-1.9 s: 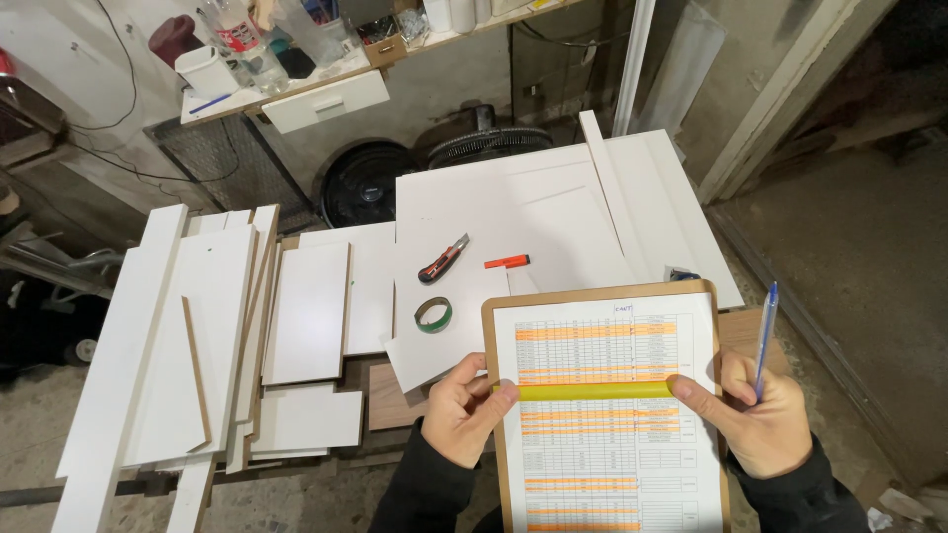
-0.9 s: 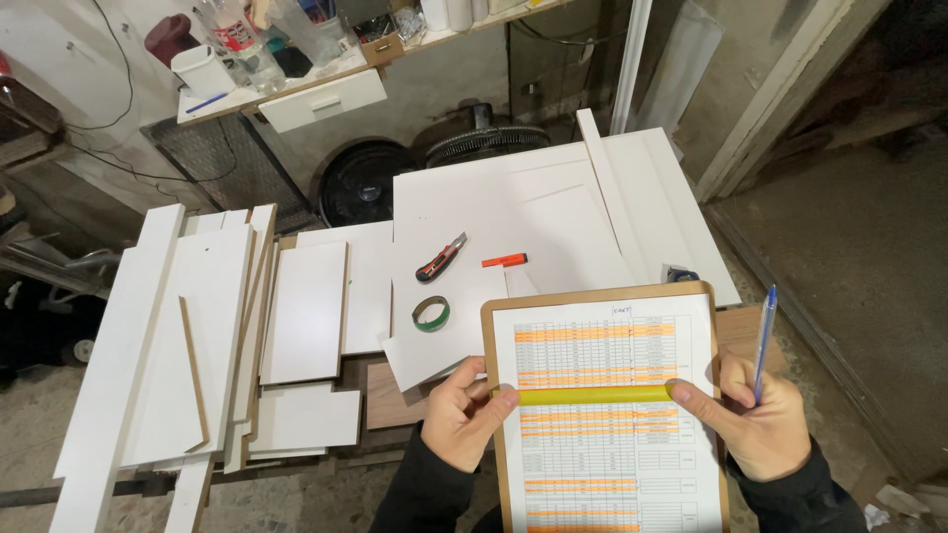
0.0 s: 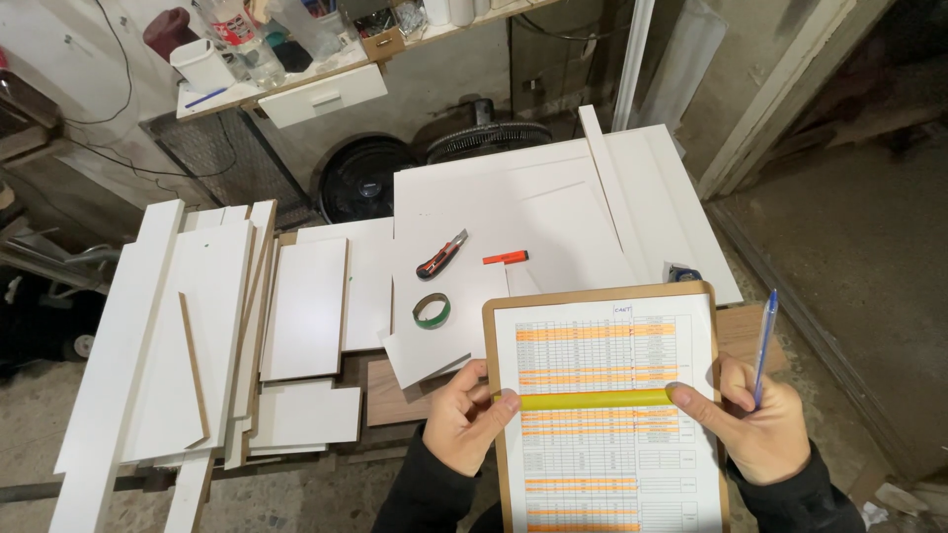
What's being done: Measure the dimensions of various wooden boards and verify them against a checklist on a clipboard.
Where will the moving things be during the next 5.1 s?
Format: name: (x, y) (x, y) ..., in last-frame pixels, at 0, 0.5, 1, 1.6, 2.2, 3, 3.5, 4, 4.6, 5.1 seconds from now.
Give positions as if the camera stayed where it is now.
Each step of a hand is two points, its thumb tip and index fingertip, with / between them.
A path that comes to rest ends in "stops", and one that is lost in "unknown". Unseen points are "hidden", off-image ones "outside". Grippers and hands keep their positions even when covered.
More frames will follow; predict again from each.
clipboard with checklist: (607, 423) (607, 424) (606, 424) (606, 419) (607, 419) (606, 422) (607, 423) (601, 385) (608, 321) (620, 284)
yellow ruler strip: (592, 398) (593, 402) (592, 406) (592, 408) (592, 407) (590, 408) (592, 411) (589, 373) (593, 303) (609, 268)
blue ballpoint pen: (764, 348) (764, 353) (760, 356) (759, 357) (759, 358) (757, 360) (758, 363) (750, 322) (747, 229) (743, 245)
left hand: (514, 397)/(515, 374) (514, 401)/(515, 376) (513, 402)/(514, 377) (512, 404)/(513, 378) (515, 409)/(513, 377) (514, 410)/(515, 380) (516, 412)/(516, 382) (512, 373)/(510, 343) (529, 325)/(545, 318) (541, 285)/(556, 292)
right hand: (684, 395)/(749, 412) (682, 398)/(747, 416) (680, 403)/(747, 420) (679, 403)/(746, 420) (681, 405)/(745, 421) (679, 405)/(743, 423) (681, 409)/(745, 427) (674, 369)/(735, 389) (678, 290)/(735, 297) (766, 250)/(763, 257)

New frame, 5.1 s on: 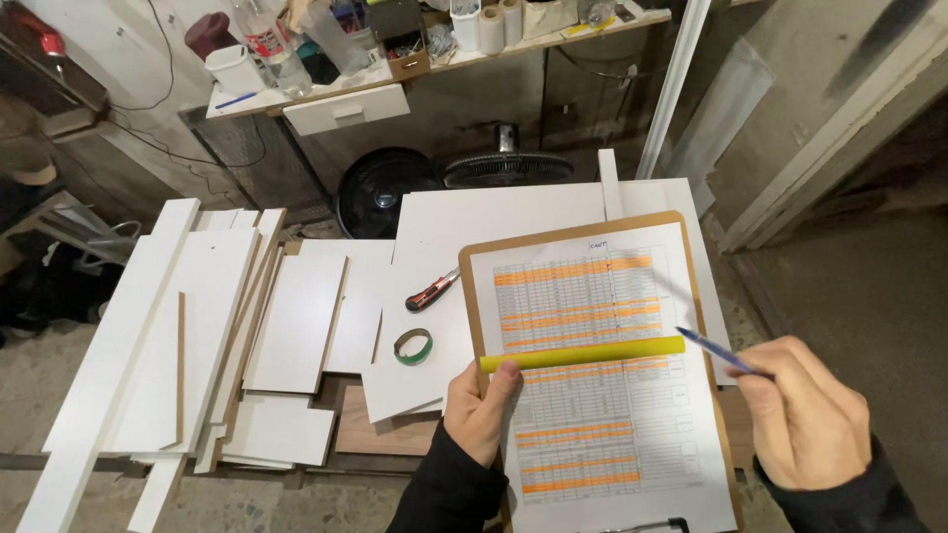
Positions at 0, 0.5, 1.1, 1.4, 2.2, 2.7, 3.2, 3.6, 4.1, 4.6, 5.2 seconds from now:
clipboard with checklist: (592, 373) (603, 364) (590, 344) (588, 345) (585, 340) (587, 340) (584, 344) (583, 346) stops
yellow ruler strip: (584, 354) (591, 355) (585, 336) (581, 335) (587, 331) (587, 329) (582, 323) stops
blue ballpoint pen: (726, 355) (677, 362) (700, 338) (711, 335) (804, 289) (816, 288) (811, 288) (812, 290) (814, 289) (815, 288) (807, 291)
left hand: (508, 365)/(527, 369) (517, 355)/(540, 345) (501, 340)/(526, 332) (499, 340)/(523, 332) (489, 326)/(515, 320) (488, 321)/(516, 319) (477, 311)/(517, 328) stops
right hand: (748, 367)/(747, 371) (693, 372)/(685, 332) (687, 345)/(683, 315) (682, 340)/(685, 313) (697, 322)/(736, 351) (694, 321)/(739, 352) (692, 318)/(738, 356) (690, 319)/(740, 357) (688, 317)/(738, 357) (690, 317)/(737, 355) (692, 315)/(741, 362)

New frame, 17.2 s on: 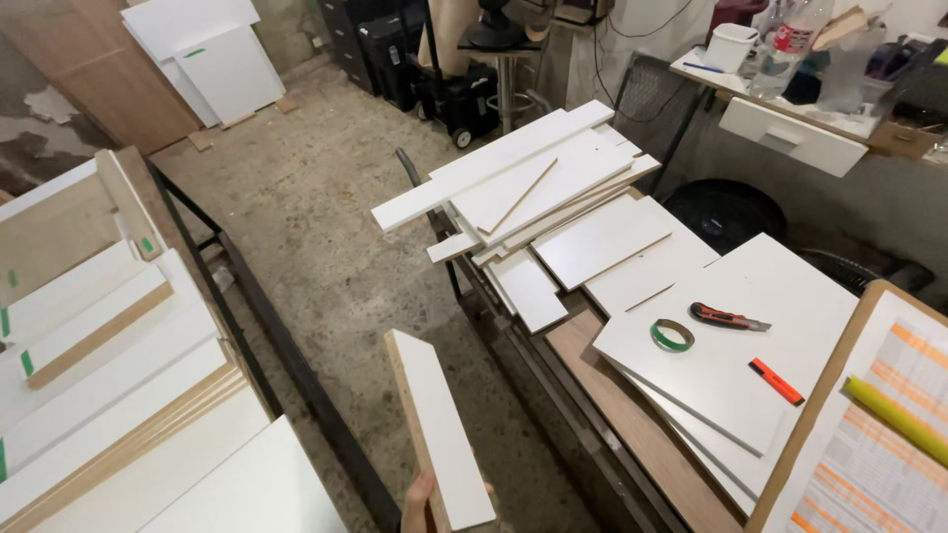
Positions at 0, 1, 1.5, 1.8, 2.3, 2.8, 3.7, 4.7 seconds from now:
clipboard with checklist: (874, 437) hidden hidden hidden (804, 429) (846, 426) (927, 420) (926, 408)
yellow ruler strip: (899, 419) hidden hidden hidden (836, 504) (856, 494) (887, 478) (842, 459)
blue ballpoint pen: hidden hidden hidden hidden hidden hidden outside (946, 402)
short white board: (440, 426) (482, 173) (495, 186) (503, 179) stops
longer white rectangular board: (693, 355) (693, 355) (693, 355) (693, 355) (684, 358) (650, 385) (661, 383) (680, 320)
left hand: (423, 467)/(454, 448) (482, 216)/(471, 185) (485, 233)/(484, 195) (494, 219)/(489, 193) (612, 356)/(610, 354) (574, 348)/(567, 358) (573, 340)/(569, 338) (593, 285)/(583, 273)

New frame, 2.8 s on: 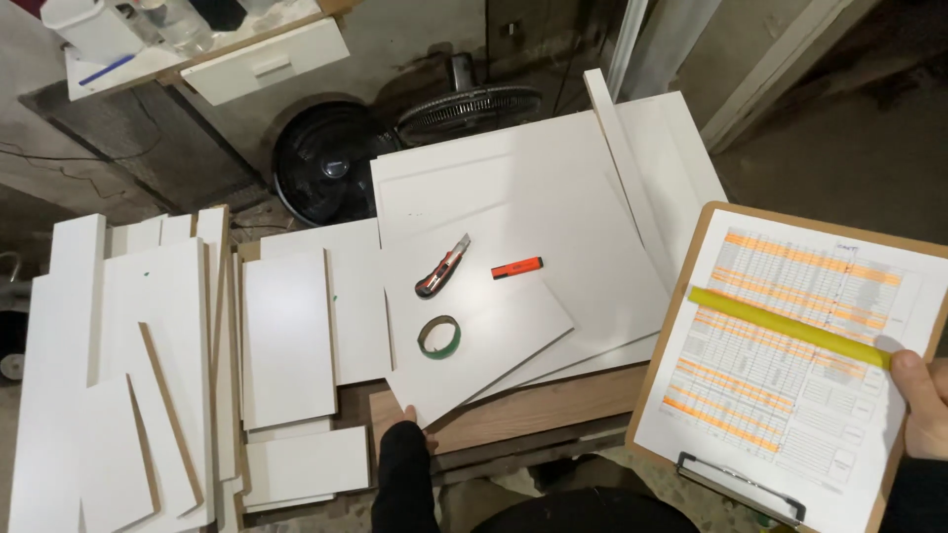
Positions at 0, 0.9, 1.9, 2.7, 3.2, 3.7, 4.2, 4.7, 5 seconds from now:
clipboard with checklist: (646, 416) (667, 342) (647, 313) (639, 321) stops
yellow ruler strip: (672, 373) (654, 306) (621, 309) stops
blue ballpoint pen: hidden (775, 289) (645, 286) (601, 402) stops
longer white rectangular board: (478, 348) (486, 363) (441, 373) (492, 392) (549, 441) (530, 426) (526, 509) (579, 532) (486, 520)
blue tape measure: hidden hidden (738, 311) (730, 313) (746, 367) (715, 395) (629, 400) (600, 438) (706, 330)
left hand: (411, 402)/(417, 407) (405, 426)/(399, 420) (353, 442)/(331, 432) (387, 500)/(370, 482) (372, 469)/(380, 442) (405, 414)/(399, 383) (459, 485)/(490, 426) (541, 511)/(515, 460) (449, 488)/(460, 434)

